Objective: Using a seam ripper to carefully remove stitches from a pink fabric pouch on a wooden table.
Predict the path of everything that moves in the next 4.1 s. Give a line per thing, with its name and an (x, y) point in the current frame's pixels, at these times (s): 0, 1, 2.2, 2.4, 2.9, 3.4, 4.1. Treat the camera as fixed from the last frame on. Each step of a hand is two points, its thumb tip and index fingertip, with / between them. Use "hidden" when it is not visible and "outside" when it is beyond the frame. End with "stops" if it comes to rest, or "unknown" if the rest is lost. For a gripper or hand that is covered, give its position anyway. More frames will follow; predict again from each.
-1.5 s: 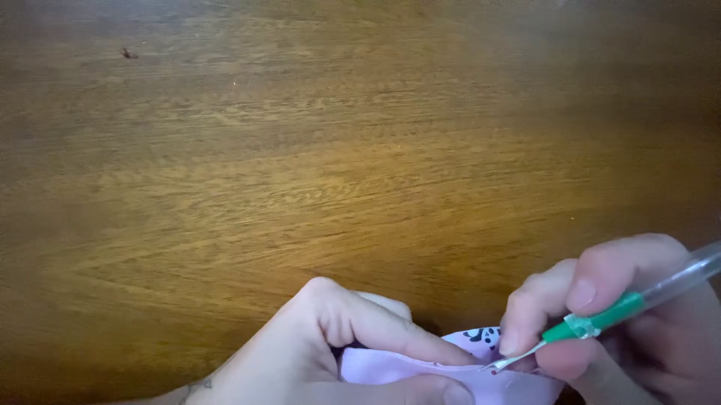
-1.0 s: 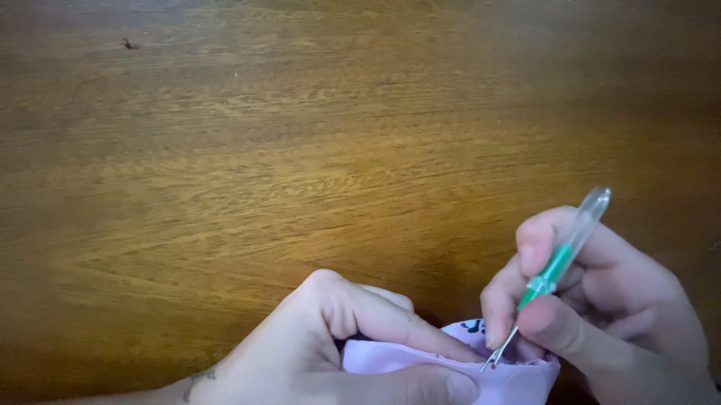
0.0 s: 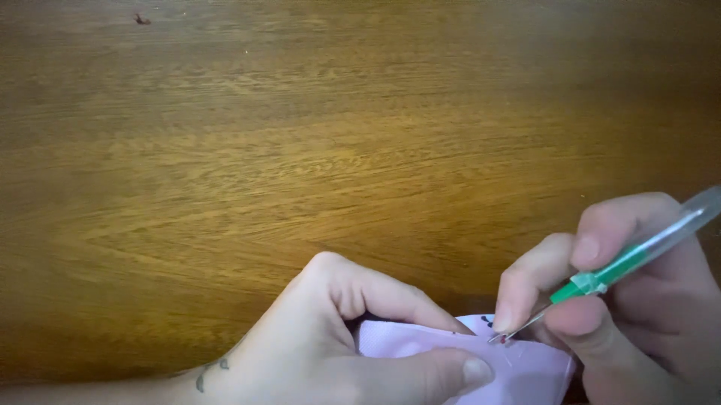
green seam ripper with clear cap: (606, 275) (604, 280) (510, 260) (511, 262) (589, 270) (572, 272) (555, 269)
left hand: (480, 367)/(491, 366) (483, 368)/(489, 375) (479, 374)/(484, 373) (485, 376)/(484, 380) (486, 372)/(467, 387) (483, 372)/(464, 387) (465, 370)/(456, 389)
right hand: (570, 304)/(585, 266) (564, 318)/(581, 274) (497, 283)/(493, 263) (499, 285)/(494, 264) (561, 316)/(567, 263) (534, 313)/(548, 265) (571, 298)/(532, 267)

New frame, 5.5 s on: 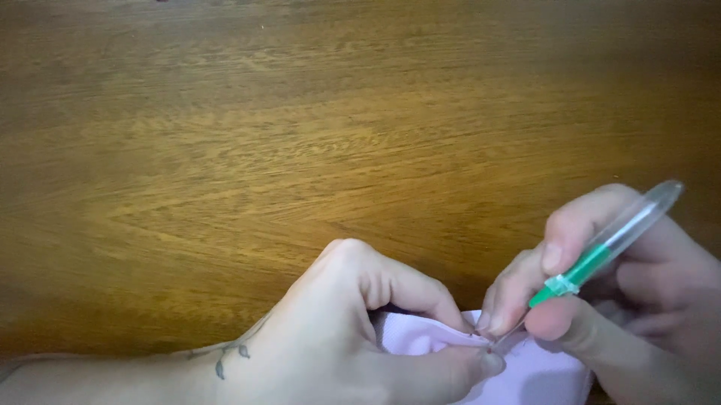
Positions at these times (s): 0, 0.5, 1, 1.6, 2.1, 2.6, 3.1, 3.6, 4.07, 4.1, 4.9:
green seam ripper with clear cap: (581, 270) (609, 285) (602, 286) (549, 256) (540, 256) (526, 260) (526, 262) (545, 260) (579, 278) (581, 279) (648, 314)
pink fabric pouch with panda lining: (487, 362) (486, 361) (486, 361) (484, 361) (484, 363) (484, 364) (481, 365) (478, 363) (494, 367) (496, 367) (499, 351)
left hand: (494, 357)/(471, 385) (498, 356)/(472, 383) (494, 355)/(474, 381) (490, 360)/(478, 376) (487, 362)/(471, 381) (493, 364)/(470, 380) (483, 356)/(473, 375) (469, 354)/(470, 365) (492, 360)/(468, 366) (492, 360)/(470, 363) (490, 377)/(499, 361)
right hand: (541, 316)/(556, 271) (567, 315)/(591, 270) (554, 319)/(583, 271) (515, 296)/(531, 259) (508, 294)/(522, 259) (511, 289)/(513, 261) (508, 292)/(510, 267) (529, 291)/(524, 256) outside/(694, 331) outside/(693, 342) (634, 332)/(668, 280)

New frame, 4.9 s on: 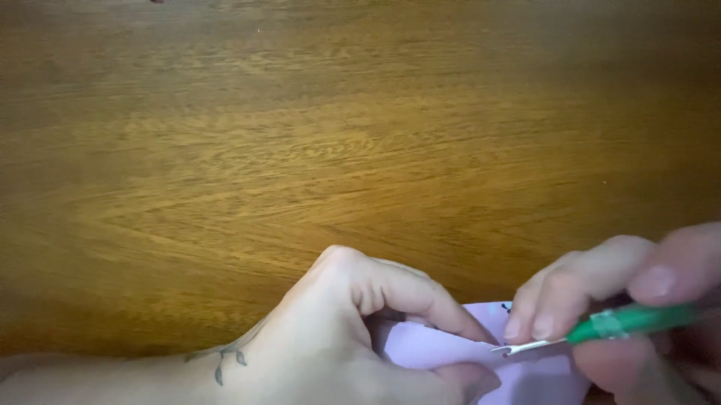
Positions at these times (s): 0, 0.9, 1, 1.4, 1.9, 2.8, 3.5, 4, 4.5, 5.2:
green seam ripper with clear cap: (631, 322) (600, 289) (601, 290) (547, 272) (528, 265) (522, 272) (569, 354) outside outside outside
pink fabric pouch with panda lining: (489, 358) (486, 363) (486, 363) (488, 368) (486, 374) (487, 376) (470, 374) (479, 377) outside outside
left hand: (480, 384)/(489, 368) (477, 376)/(487, 376) (478, 378)/(486, 376) (479, 378)/(484, 378) (478, 379)/(490, 366) (471, 377)/(489, 368) (476, 375)/(488, 368) (484, 372)/(493, 370) outside outside
right hand: (618, 339)/(650, 288) (574, 318)/(598, 270) (574, 321)/(600, 271) (535, 302)/(539, 258) (516, 291)/(521, 254) (521, 297)/(518, 265) (559, 396)/(563, 348) (580, 361)/(533, 344) outside outside

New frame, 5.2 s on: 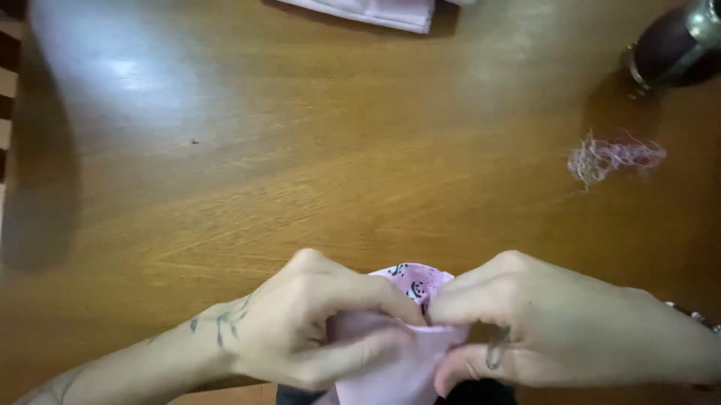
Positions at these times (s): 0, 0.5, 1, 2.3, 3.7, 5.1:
green seam ripper with clear cap: (495, 347) (489, 356) (450, 230) (427, 185) (408, 192) (415, 201)
pink fabric pouch with panda lining: (400, 340) (395, 342) (380, 273) (380, 231) (382, 236) (383, 250)
left hand: (393, 358)/(414, 337) (353, 401)/(343, 361) (394, 270)/(395, 275) (378, 236)/(391, 247) (383, 245)/(389, 252) (385, 250)/(375, 271)
right hand: (434, 395)/(453, 355) (434, 394)/(453, 361) (405, 267)/(418, 260) (421, 190)/(428, 184) (396, 199)/(406, 203) (403, 206)/(411, 197)

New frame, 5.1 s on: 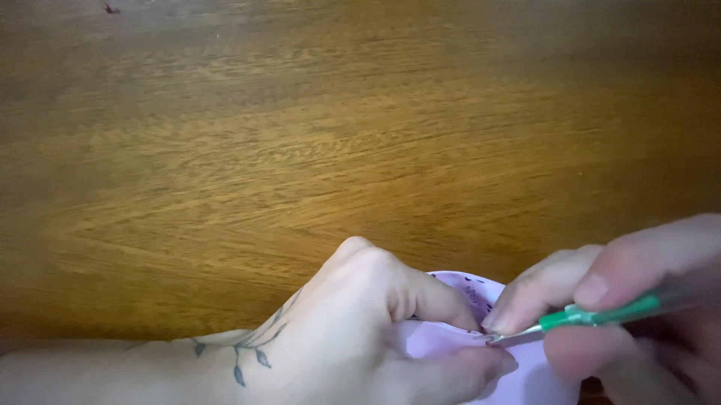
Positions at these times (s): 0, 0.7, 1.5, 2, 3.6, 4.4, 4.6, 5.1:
green seam ripper with clear cap: (614, 313) (526, 253) (576, 305) (572, 323) (517, 250) (599, 335) (582, 360) outside
pink fabric pouch with panda lining: (487, 347) (490, 348) (481, 354) (482, 348) (484, 356) (476, 360) (467, 362) (496, 380)
left hand: (496, 358)/(464, 380) (493, 358)/(483, 360) (478, 363)/(477, 359) (477, 354)/(488, 349) (476, 352)/(467, 368) (477, 368)/(455, 359) (466, 371)/(458, 356) (506, 387)/(431, 365)
right hand: (586, 323)/(585, 279) (508, 268)/(508, 260) (576, 340)/(570, 290) (554, 335)/(563, 305) (493, 274)/(501, 253) (498, 358)/(453, 334) (489, 362)/(446, 340) outside

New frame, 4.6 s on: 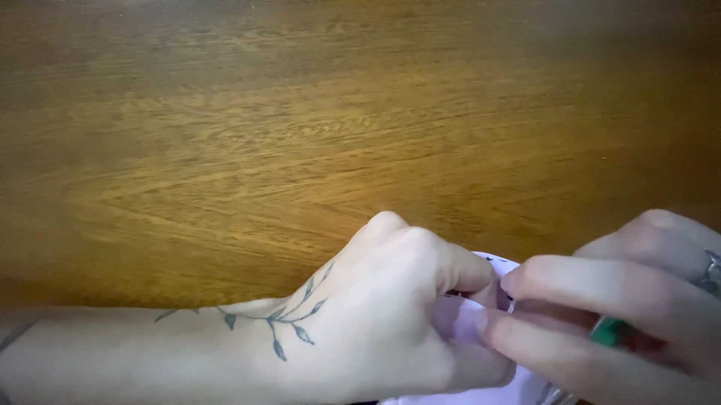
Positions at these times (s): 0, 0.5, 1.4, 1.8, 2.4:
green seam ripper with clear cap: (603, 335) outside hidden hidden (716, 372)
pink fabric pouch with panda lining: (484, 340) (515, 355) outside outside (542, 375)
left hand: (484, 348)/(475, 335) (524, 362)/(452, 339) unknown
right hand: (508, 338)/(467, 317) outside unknown

